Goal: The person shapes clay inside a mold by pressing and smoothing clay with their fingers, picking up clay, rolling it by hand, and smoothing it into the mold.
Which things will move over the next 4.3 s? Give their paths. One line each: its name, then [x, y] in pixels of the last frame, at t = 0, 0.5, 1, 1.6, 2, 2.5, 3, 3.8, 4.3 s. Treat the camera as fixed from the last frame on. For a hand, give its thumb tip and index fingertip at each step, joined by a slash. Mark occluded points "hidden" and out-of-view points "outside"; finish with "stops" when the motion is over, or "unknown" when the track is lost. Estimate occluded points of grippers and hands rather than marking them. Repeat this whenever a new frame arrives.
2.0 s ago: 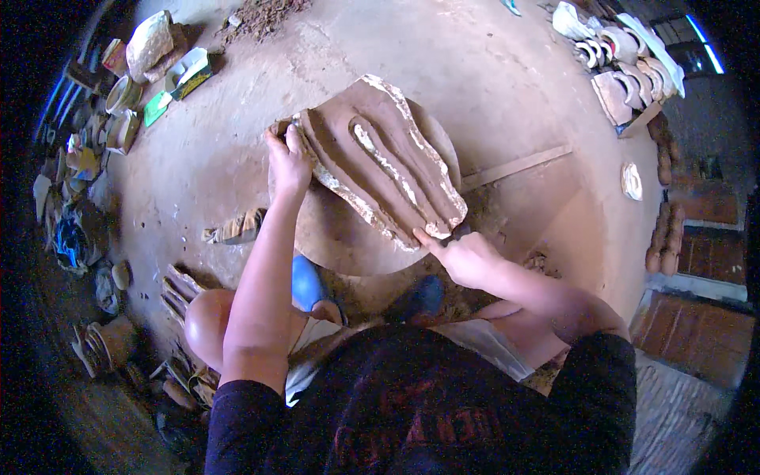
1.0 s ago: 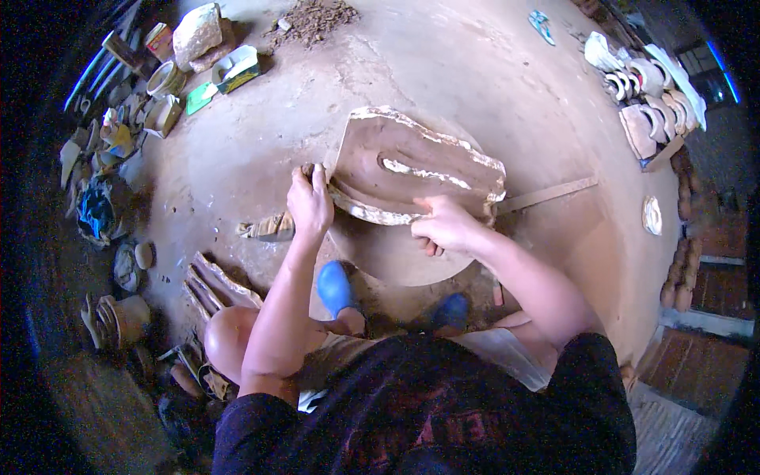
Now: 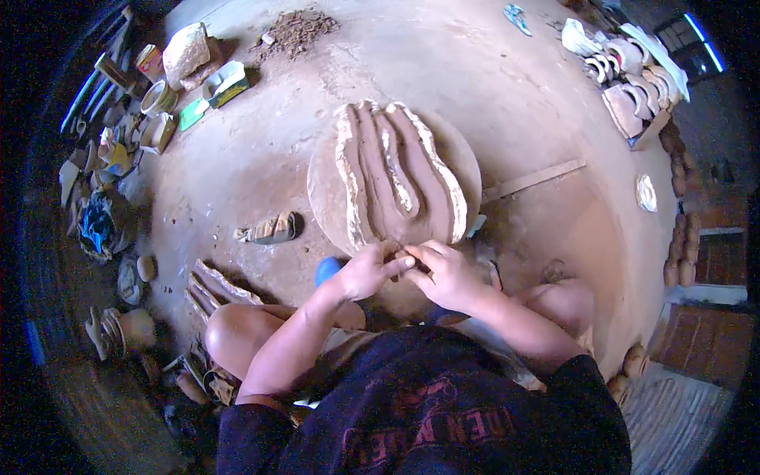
small lump of brown clay: [397, 256] [293, 181] [301, 175] [302, 163] [298, 168] [315, 169] [328, 163] [331, 197] [323, 189]
round turntable: [394, 185] [406, 186] [400, 186] [399, 188] [399, 188] [398, 192] [400, 192] [386, 192] [381, 194]
left hand: [413, 255]/[408, 259] [308, 171]/[304, 175] [313, 171]/[305, 172] [312, 159]/[305, 161] [318, 161]/[300, 164] [332, 166]/[315, 165] [334, 168]/[325, 161] [338, 199]/[323, 189] [330, 191]/[318, 182]
right hand: [410, 265]/[413, 254] [444, 216]/[444, 207] [396, 180]/[398, 176] [403, 196]/[409, 193] [410, 200]/[416, 195] [412, 206]/[417, 201] [416, 200]/[413, 187] [411, 219]/[371, 202] [398, 228]/[373, 223]

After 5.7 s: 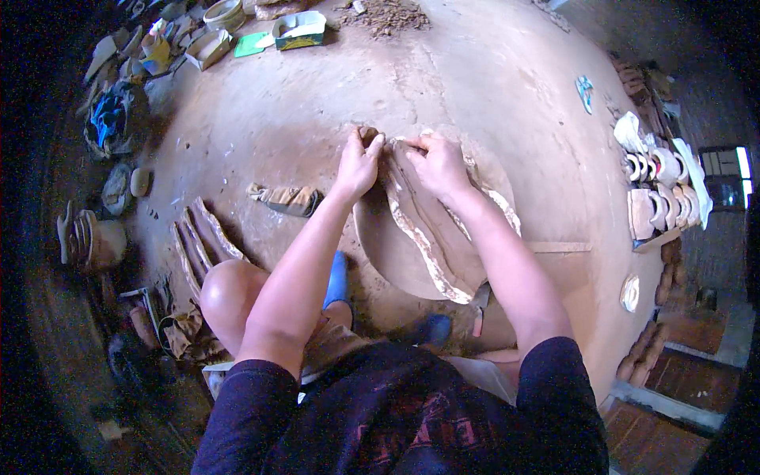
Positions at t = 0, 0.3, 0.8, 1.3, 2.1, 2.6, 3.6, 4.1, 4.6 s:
small lump of brown clay: [367, 134] [366, 144] [369, 148] [366, 147] [367, 144] [367, 144] [370, 145] [365, 145] [372, 149]
left hand: [377, 137]/[372, 134] [375, 145]/[373, 142] [389, 151]/[377, 144] stops
right hand: [409, 150]/[409, 144] [390, 161]/[389, 156] [396, 168]/[401, 165] [408, 178]/[415, 174] [424, 195]/[435, 195] [457, 201]/[463, 200] [467, 226]/[468, 222] [431, 171]/[436, 173] [396, 163]/[404, 161]

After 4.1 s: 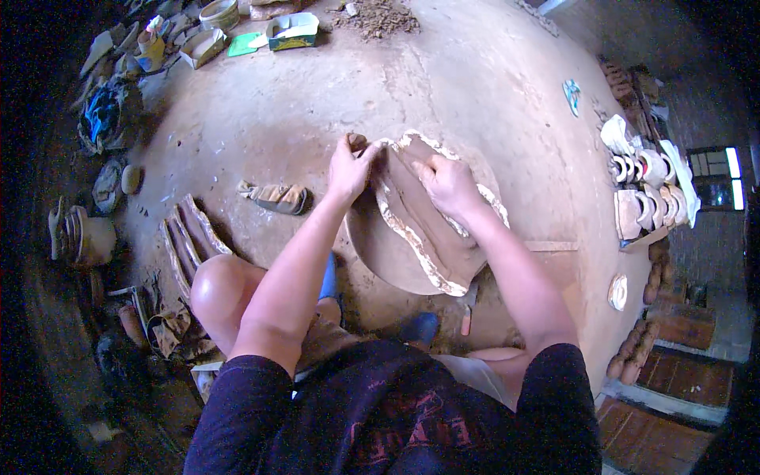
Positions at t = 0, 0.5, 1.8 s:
right hand: [421, 168]/[427, 170] [387, 160]/[394, 158] [424, 200]/[431, 201]

